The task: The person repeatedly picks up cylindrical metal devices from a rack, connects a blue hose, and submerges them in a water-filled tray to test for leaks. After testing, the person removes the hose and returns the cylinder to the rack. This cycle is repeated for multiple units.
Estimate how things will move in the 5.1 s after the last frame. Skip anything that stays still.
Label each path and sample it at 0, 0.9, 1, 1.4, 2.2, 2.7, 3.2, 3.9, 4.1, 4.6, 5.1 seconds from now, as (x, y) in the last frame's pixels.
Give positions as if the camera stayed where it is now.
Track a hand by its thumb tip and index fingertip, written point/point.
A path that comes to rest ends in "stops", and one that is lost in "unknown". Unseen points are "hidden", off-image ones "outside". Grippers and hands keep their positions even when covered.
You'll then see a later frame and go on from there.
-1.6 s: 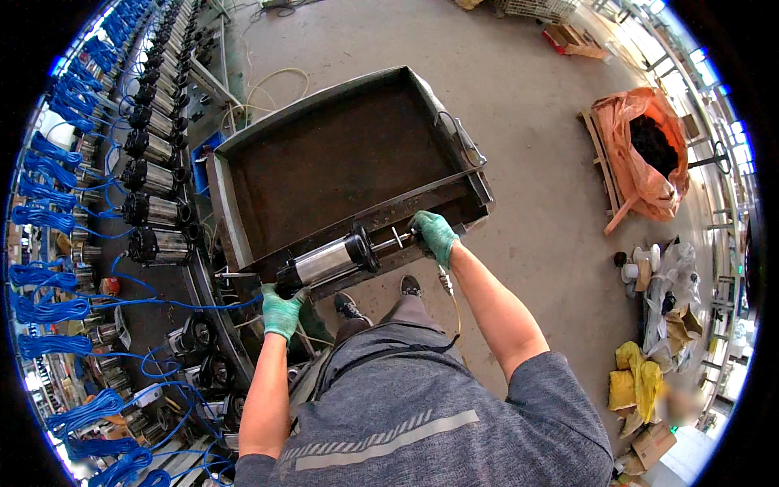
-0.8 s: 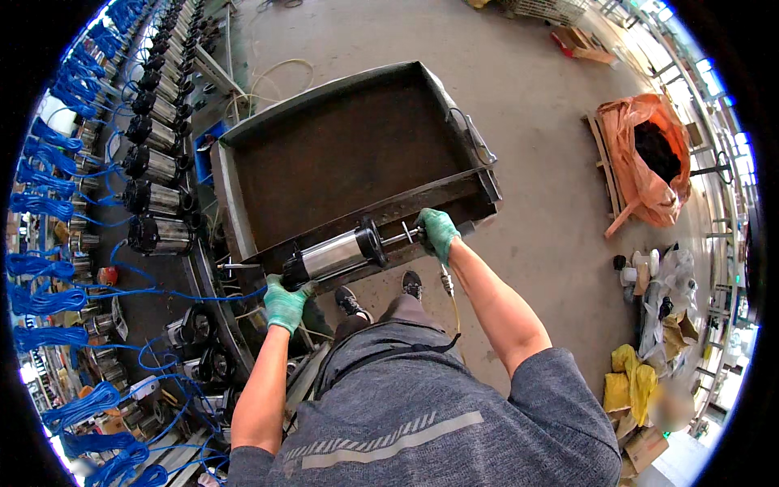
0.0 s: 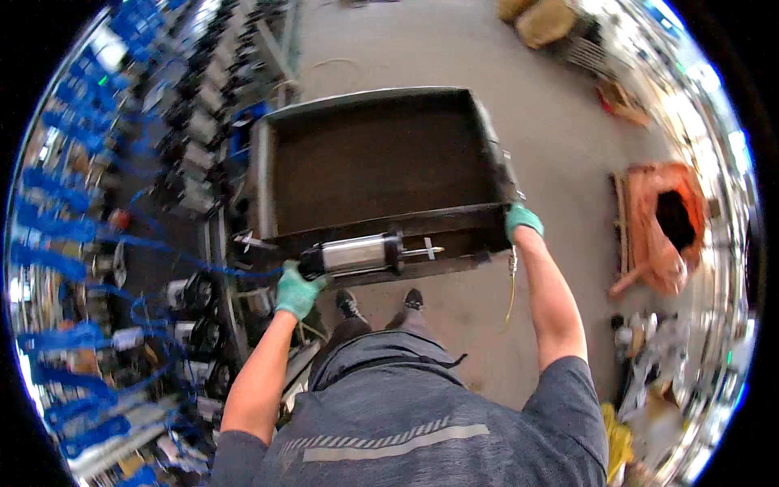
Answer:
steel cylindrical pump motor with black ends and blue cable: (353, 254) (357, 254) (359, 254) (361, 254) (366, 254) (366, 254) (369, 254) (384, 249) (382, 250) (382, 249) (364, 255)
chrome air chuck on yellow hose: (514, 246) (508, 229) stops
metal T-handle test fitting: (253, 242) (266, 241) (268, 242) (260, 256) (298, 266) (301, 266) (304, 265) (298, 262) (303, 261) (303, 261) (297, 263)
left hand: (324, 279)/(302, 264) (255, 248)/(260, 231) (258, 248)/(260, 234) (263, 256)/(260, 253) (285, 264)/(291, 271) (295, 274)/(297, 257) (301, 276)/(299, 266) (297, 258)/(311, 253) (300, 264)/(309, 250) (300, 267)/(300, 270) (293, 259)/(290, 260)
right hand: (511, 210)/(514, 212) (386, 224)/(393, 222) (387, 224)/(394, 222) (391, 223)/(398, 223) (400, 221)/(405, 221) (398, 220)/(403, 221) (402, 221)/(407, 221) (416, 215)/(421, 219) (414, 215)/(418, 219) (414, 218)/(418, 219) (398, 222)/(404, 224)

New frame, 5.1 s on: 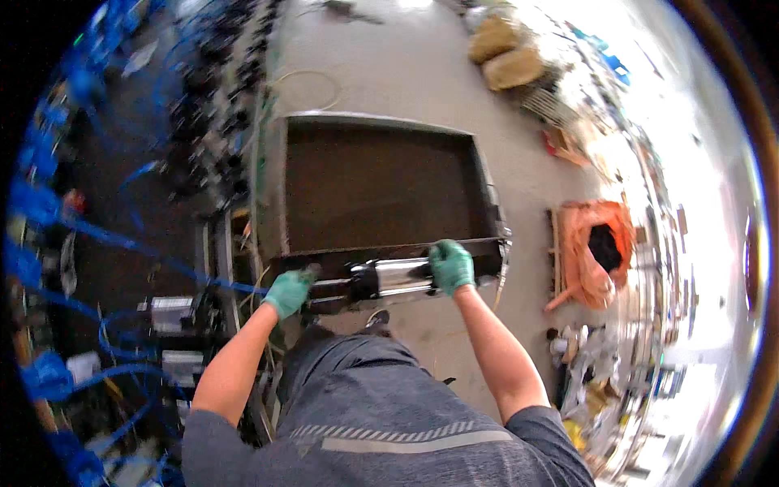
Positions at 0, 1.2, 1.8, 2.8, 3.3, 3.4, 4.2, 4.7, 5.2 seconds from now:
chrome air chuck on yellow hose: (504, 261) (504, 261) (504, 261) (485, 262) (327, 321) (299, 331) (289, 322) stops
metal T-handle test fitting: (327, 282) (305, 283) (297, 279) (327, 283) stops
left hand: (322, 277)/(308, 278) (303, 286)/(294, 287) (292, 289)/(292, 275) (404, 288)/(392, 260) (289, 268)/(299, 276) (263, 275)/(274, 287) (288, 270)/(290, 283) (290, 274)/(292, 286) (280, 269)/(283, 281)
right hand: (434, 249)/(435, 250) (417, 248)/(419, 250) (414, 248)/(416, 249) (469, 278)/(468, 273) (422, 296)/(421, 281) (431, 275)/(430, 264) (426, 258)/(424, 251) stops

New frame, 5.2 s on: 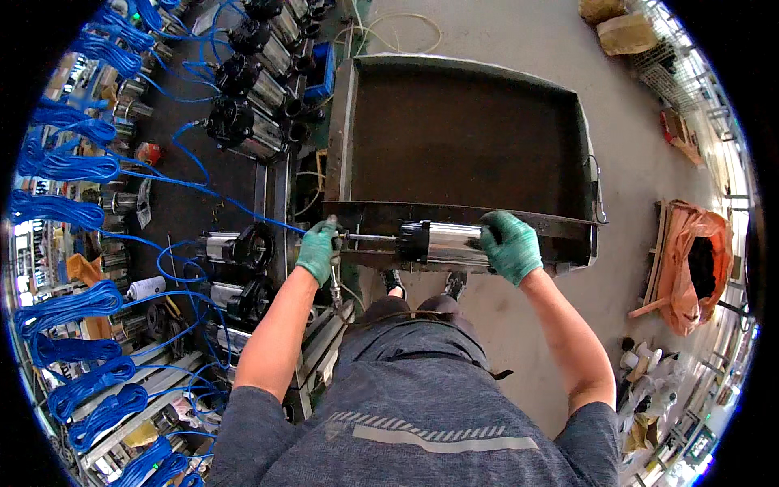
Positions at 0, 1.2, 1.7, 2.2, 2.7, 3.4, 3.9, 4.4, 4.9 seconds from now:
steel cylindrical pump motor with black ends and blue cable: (455, 243) (444, 236) (455, 243) (526, 208) (489, 170) (458, 162) stops
chrome air chuck on yellow hose: (333, 268) (586, 253) (593, 249) stops
metal T-handle test fitting: (369, 237) (369, 237) (369, 237) (425, 173) (421, 158) (399, 159) stops
left hand: (333, 216)/(334, 228) (348, 271)/(349, 262) (315, 248)/(312, 225) (326, 228)/(321, 214) (377, 187)/(377, 182) (376, 182)/(366, 185) (370, 179)/(361, 183) (363, 180)/(352, 184) (364, 178)/(353, 183)
right hand: (484, 231)/(486, 220) (580, 265)/(585, 263) (493, 250)/(495, 235) (572, 207)/(572, 199) (518, 165)/(520, 153) (488, 163)/(489, 146) (567, 192)/(569, 190) (559, 189)/(562, 200) (560, 190)/(562, 201)

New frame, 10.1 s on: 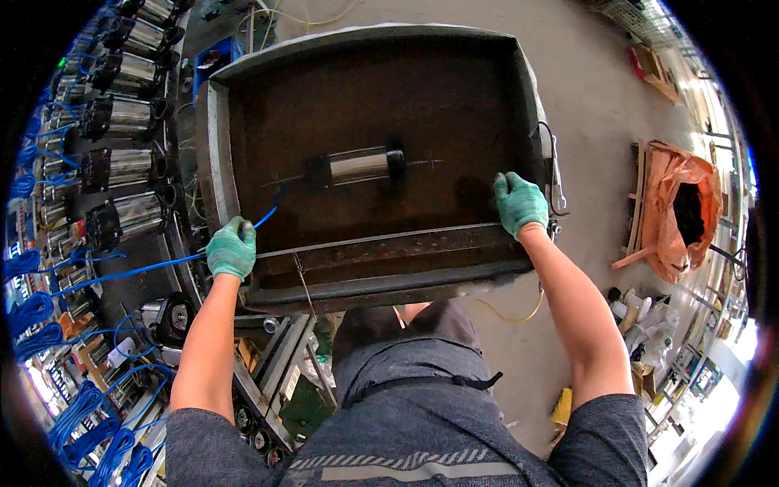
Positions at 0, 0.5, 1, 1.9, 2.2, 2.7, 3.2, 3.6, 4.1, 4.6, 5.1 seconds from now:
steel cylindrical pump motor with black ends and blue cable: (358, 164) (358, 164) (358, 164) (379, 175) (369, 179) (359, 184) (357, 184) (357, 184) (354, 179) (320, 223) (328, 301)
left hand: (249, 222)/(243, 226) (243, 223)/(238, 216) (312, 193)/(305, 178) (370, 172)/(359, 174) (356, 184)/(343, 189) (347, 190)/(333, 198) (346, 191)/(332, 200) (346, 190)/(333, 200) (334, 183)/(317, 193) (290, 255)/(245, 284) (365, 321)/(340, 338)

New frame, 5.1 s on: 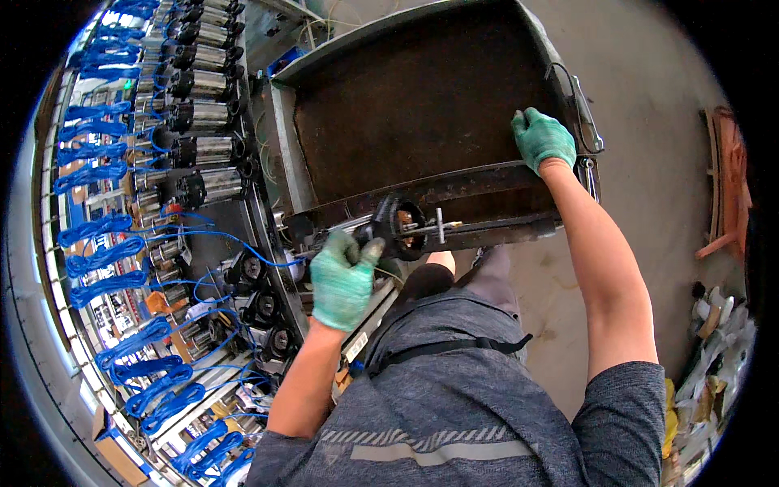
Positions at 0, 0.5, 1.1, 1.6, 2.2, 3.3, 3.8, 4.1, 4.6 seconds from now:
steel cylindrical pump motor with black ends and blue cable: (359, 234) (380, 230) (394, 227) (398, 225) stops
metal T-handle test fitting: hidden (306, 253) (317, 247) (329, 240) (333, 238) (335, 236) stops
left hand: (381, 244)/(358, 258) (431, 239)/(408, 250) (306, 262)/(297, 252) (323, 259)/(313, 237) (325, 248)/(323, 235) (328, 249)/(321, 233) (323, 228)/(328, 227) (325, 230)/(328, 223) (322, 236)/(326, 231)
right hand: (519, 113)/(528, 123) (520, 112)/(530, 121) (481, 132)/(484, 127) (404, 219)/(408, 209) (407, 214)/(415, 207) stops

